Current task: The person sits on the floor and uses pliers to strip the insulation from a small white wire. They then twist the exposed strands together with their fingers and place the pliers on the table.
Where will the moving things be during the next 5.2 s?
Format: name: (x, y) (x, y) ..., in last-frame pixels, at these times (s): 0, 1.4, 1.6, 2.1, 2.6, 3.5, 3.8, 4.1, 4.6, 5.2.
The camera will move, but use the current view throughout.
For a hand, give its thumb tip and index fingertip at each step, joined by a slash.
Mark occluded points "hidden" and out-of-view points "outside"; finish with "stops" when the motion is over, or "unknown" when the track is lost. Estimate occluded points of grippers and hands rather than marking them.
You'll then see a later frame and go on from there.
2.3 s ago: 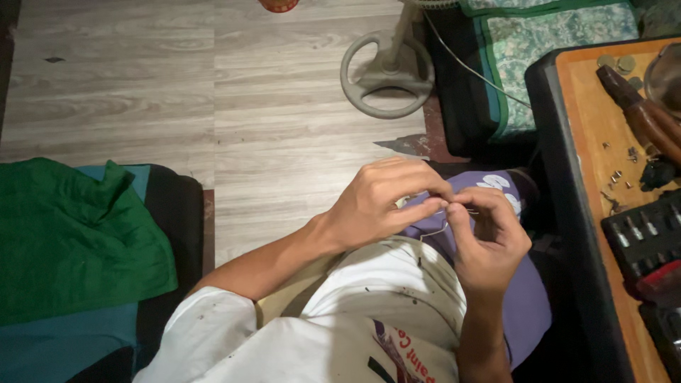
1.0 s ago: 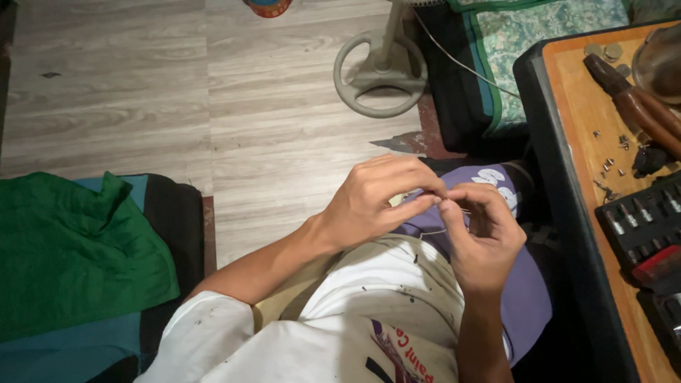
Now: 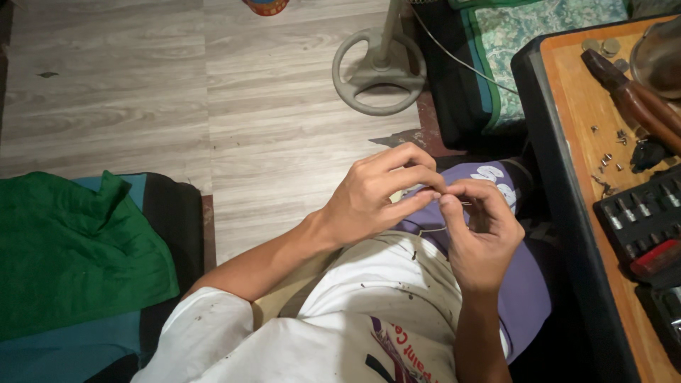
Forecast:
thin white wire: (439, 228) (439, 226) (432, 220) (446, 209) (423, 208) (440, 188) (442, 188) (442, 190) (426, 212) (426, 211)
left hand: (434, 198)/(438, 186) (433, 198)/(436, 185) (423, 191)/(430, 178) (414, 176)/(419, 165) (412, 177)/(415, 165) (417, 180)/(415, 171) (416, 184)/(416, 174) (417, 185)/(416, 176) stops
right hand: (443, 197)/(450, 189) (440, 197)/(446, 190) (439, 193)/(442, 185) (427, 178)/(437, 173) (426, 172)/(435, 169) (426, 181)/(435, 174) (426, 181)/(434, 175) (428, 182)/(435, 174) stops

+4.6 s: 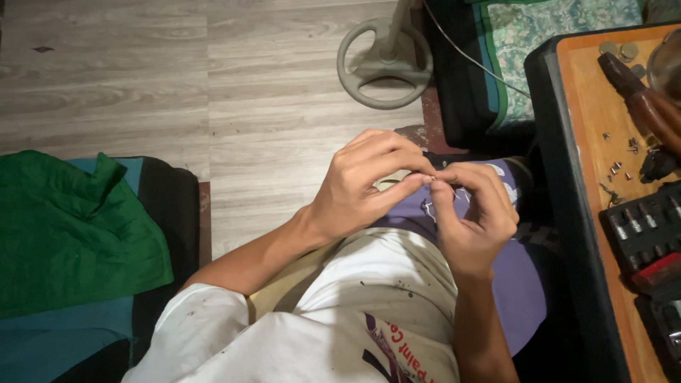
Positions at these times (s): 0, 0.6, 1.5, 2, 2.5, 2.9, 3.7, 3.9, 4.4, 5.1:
thin white wire: (431, 206) (431, 205) (430, 212) (431, 210) (434, 209) (432, 207) (448, 182) (452, 188) (452, 191) (509, 238)
left hand: (424, 181)/(426, 170) (424, 182)/(427, 171) (423, 183)/(425, 172) (423, 183)/(425, 172) (426, 188)/(428, 175) (419, 180)/(420, 169) (418, 178)/(420, 169) (420, 179)/(422, 170) (422, 183)/(428, 176) (492, 220)/(489, 208)
right hand: (436, 177)/(443, 171) (440, 177)/(445, 172) (440, 177)/(444, 171) (437, 177)/(442, 172) (438, 183)/(443, 179) (434, 179)/(440, 176) (429, 180)/(435, 173) (428, 181)/(436, 175) (433, 188)/(439, 181) (498, 219)/(507, 217)

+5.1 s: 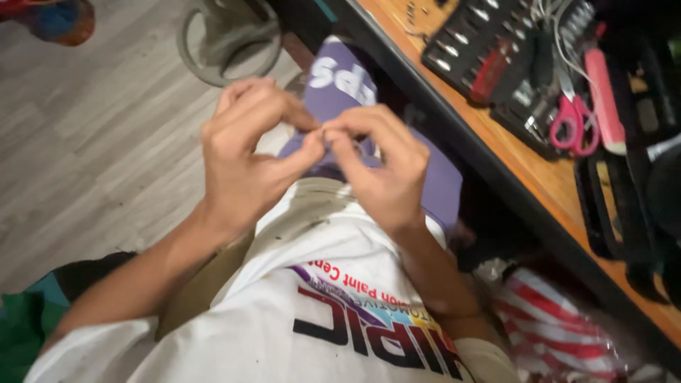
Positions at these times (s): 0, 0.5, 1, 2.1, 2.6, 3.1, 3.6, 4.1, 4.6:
thin white wire: (351, 144) (426, 149) (427, 145) (468, 146) (500, 115) (525, 92) (543, 75) (521, 68) (521, 68)
left hand: (321, 138)/(305, 130) (408, 130)/(409, 123) (414, 130)/(414, 119) (472, 90)/(496, 78) (501, 143)/(521, 97) (524, 163)/(535, 144) (405, 105)/(411, 88) (338, 93)/(328, 29) (260, 87)/(233, 3)
right hand: (335, 131)/(337, 124) (417, 129)/(421, 122) (423, 124)/(425, 118) (490, 113)/(488, 102) unknown

